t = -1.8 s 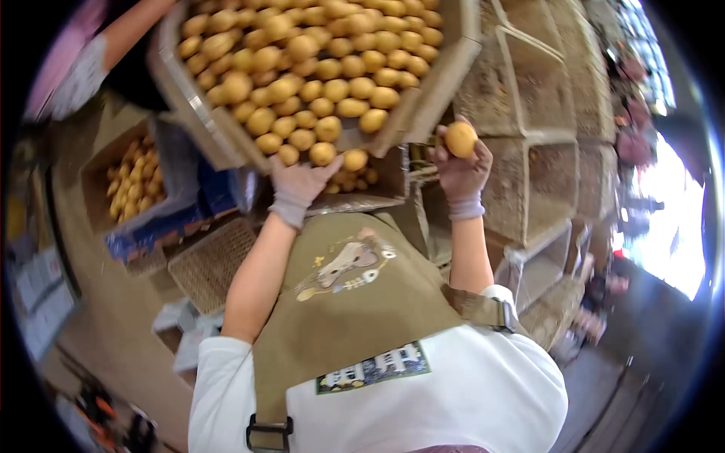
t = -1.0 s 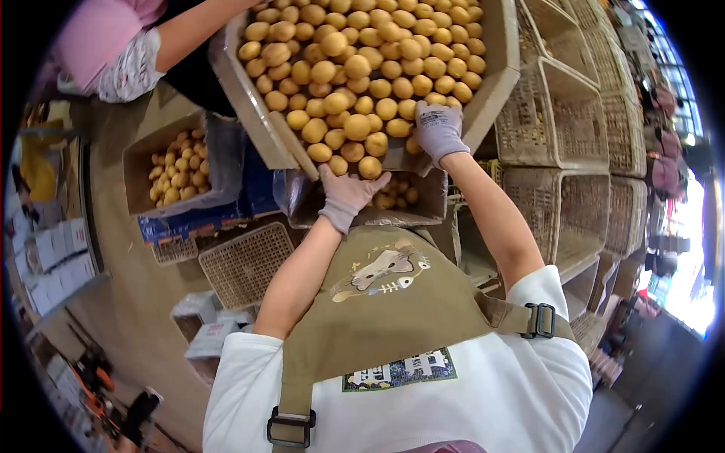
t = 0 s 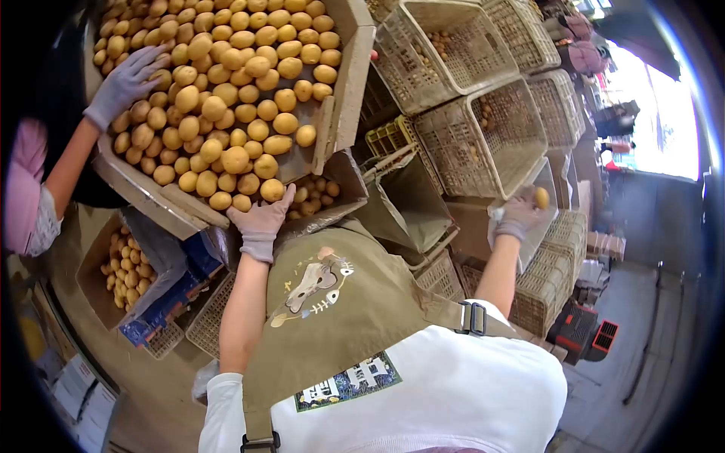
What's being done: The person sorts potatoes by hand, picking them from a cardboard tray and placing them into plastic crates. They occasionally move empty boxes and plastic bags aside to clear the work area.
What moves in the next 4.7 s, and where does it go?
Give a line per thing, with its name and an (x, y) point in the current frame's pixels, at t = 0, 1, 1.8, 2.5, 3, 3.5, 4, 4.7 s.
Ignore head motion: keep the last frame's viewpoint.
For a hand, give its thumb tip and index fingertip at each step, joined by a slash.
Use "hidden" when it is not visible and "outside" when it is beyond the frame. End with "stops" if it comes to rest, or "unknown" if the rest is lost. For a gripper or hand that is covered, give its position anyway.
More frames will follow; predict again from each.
left hand: (227, 193)/(252, 171) (216, 205)/(238, 187) (225, 204)/(244, 181) (237, 200)/(247, 191) (225, 200)/(242, 181) (230, 196)/(248, 183) (231, 197)/(244, 184) (220, 201)/(245, 182)
right hand: (547, 202)/(534, 186) (273, 184)/(254, 164) (278, 183)/(269, 167) (269, 145)/(267, 119) (251, 167)/(231, 148) (279, 172)/(273, 156) (275, 163)/(267, 141) (271, 174)/(264, 156)

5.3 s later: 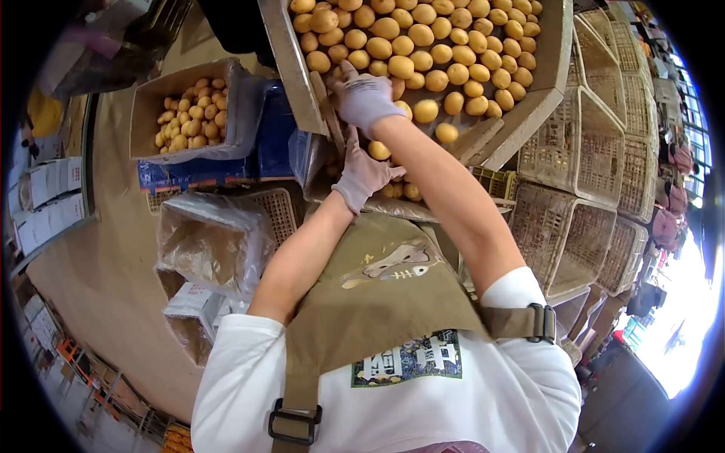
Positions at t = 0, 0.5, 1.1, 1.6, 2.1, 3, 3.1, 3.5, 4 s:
yellow potato: (341, 75) (495, 100) hidden hidden hidden hidden hidden hidden hidden
round yellow potato: hidden hidden (447, 125) (440, 119) (481, 135) hidden hidden hidden hidden
blemished yellow potato: hidden hidden hidden hidden hidden (374, 129) (374, 125) (416, 133) (434, 149)
right hand: (341, 103)/(333, 81) (484, 127)/(478, 109) (443, 165)/(446, 150) (446, 111)/(447, 109) (499, 127)/(483, 128) (386, 145)/(385, 125) (373, 139)/(377, 124) (407, 136)/(413, 119) (425, 154)/(431, 132)

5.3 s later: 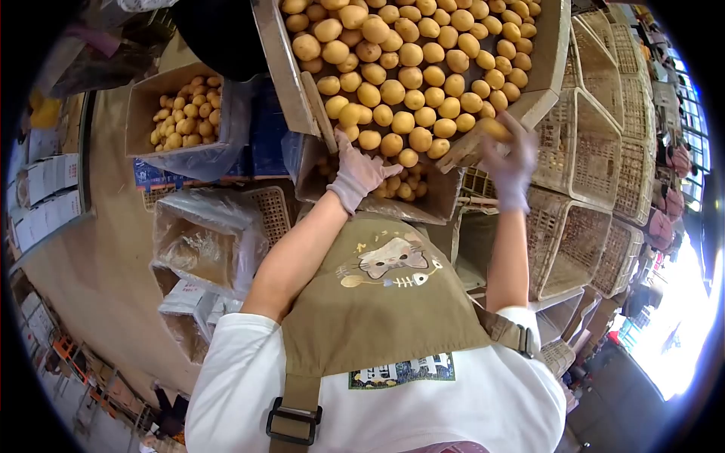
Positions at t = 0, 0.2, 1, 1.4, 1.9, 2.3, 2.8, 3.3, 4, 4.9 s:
blemished yellow potato: (495, 130) (597, 215) hidden hidden hidden hidden hidden hidden hidden hidden
brownish oval potato: (454, 85) (454, 85) (452, 106) (469, 90) hidden hidden hidden hidden hidden hidden
brownish potato: hidden hidden hidden hidden hidden hidden (366, 76) (360, 74) (480, 86) hidden
right hand: (488, 133)/(504, 115) (572, 191)/(589, 193) (436, 105)/(440, 96) (458, 100)/(479, 80) (423, 109)/(424, 92) (391, 89)/(399, 76) (378, 92)/(370, 84) (349, 94)/(352, 74) (473, 83)/(488, 65) (409, 155)/(414, 137)

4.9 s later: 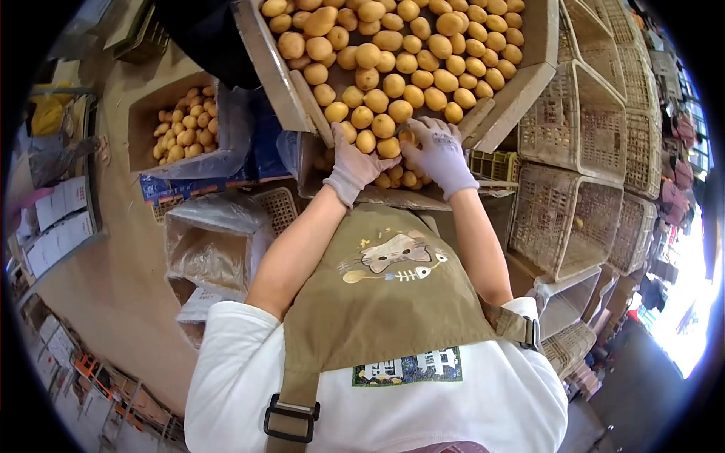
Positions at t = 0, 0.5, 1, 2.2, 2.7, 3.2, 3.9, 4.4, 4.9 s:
large yellow potato: (393, 85) (383, 82) (435, 106) hidden hidden hidden hidden hidden hidden
round yellow potato: hidden hidden (426, 63) (418, 62) (453, 84) (477, 94) (540, 179) hidden hidden
left hand: (333, 118)/(377, 116) (337, 122)/(370, 123) (337, 119)/(379, 113) (336, 121)/(374, 117) (338, 121)/(376, 114) (339, 121)/(377, 115) (339, 121)/(373, 117) (348, 122)/(376, 117) (358, 132)/(370, 128)
right hand: (408, 142)/(411, 123) (386, 91)/(382, 63) (450, 106)/(431, 102) (433, 52)/(413, 63) (450, 107)/(464, 65) (470, 115)/(490, 73) (564, 169)/(545, 156) (534, 181)/(529, 169) (419, 131)/(423, 112)

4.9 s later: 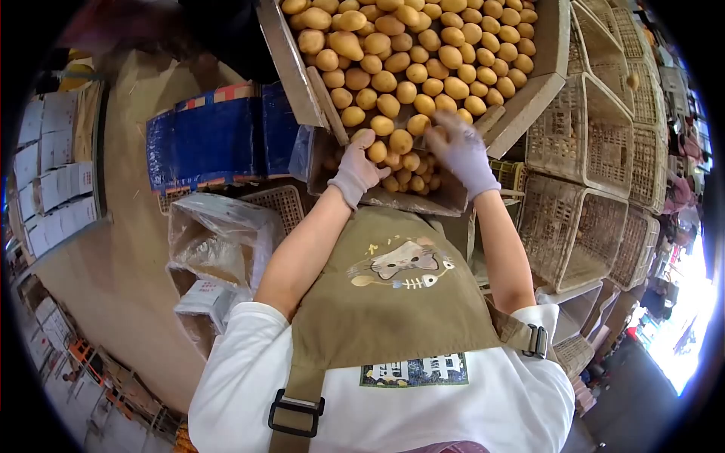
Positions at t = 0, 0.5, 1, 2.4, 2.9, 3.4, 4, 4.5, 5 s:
elongated yellow potato: (346, 45) (346, 45) (346, 45) (346, 45) (346, 45) (346, 45) (346, 45) (346, 45) (350, 89)
left hand: (370, 131)/(382, 129) (345, 116)/(378, 123) (358, 116)/(380, 117) (348, 120)/(391, 123) (354, 113)/(392, 111) (366, 124)/(386, 122) (359, 114)/(386, 118) (347, 117)/(391, 122) (352, 121)/(390, 116)
right hand: (430, 134)/(435, 115) (418, 123)/(422, 93) (422, 137)/(423, 111) (415, 107)/(404, 91) (438, 152)/(444, 143) (417, 130)/(420, 109) (408, 121)/(405, 95) (453, 59)/(463, 48) (366, 106)/(352, 84)

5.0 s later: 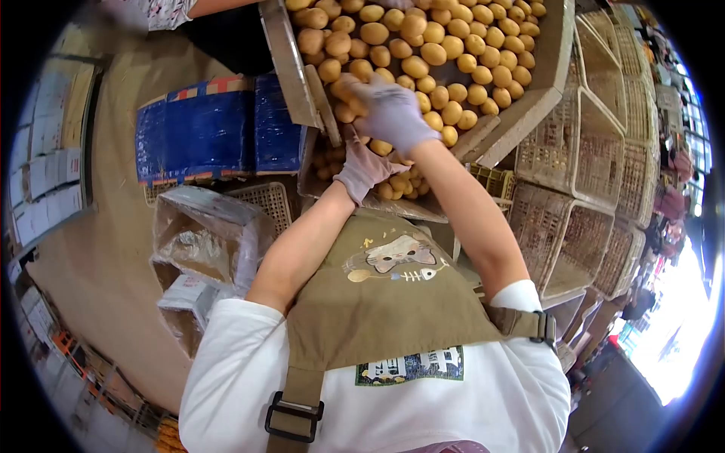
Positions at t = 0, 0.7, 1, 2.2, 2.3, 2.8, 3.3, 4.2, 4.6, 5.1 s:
elongated yellow potato: (352, 93) (597, 292) hidden hidden hidden hidden hidden hidden hidden hidden
left hand: (347, 122)/(385, 120) (366, 119)/(395, 121) (362, 118)/(392, 122) (360, 123)/(374, 127) (363, 124)/(375, 122) (360, 119)/(379, 119) (345, 115)/(376, 117) (342, 117)/(378, 115) (346, 115)/(380, 117) (354, 118)/(382, 121)
right hand: (363, 109)/(351, 86) (588, 282)/(607, 284) (571, 265)/(587, 263) (426, 136)/(429, 119) (424, 129)/(430, 109) (406, 149)/(407, 122) (415, 145)/(413, 126) (425, 44)/(439, 26) (519, 93)/(532, 69) (425, 127)/(431, 105)

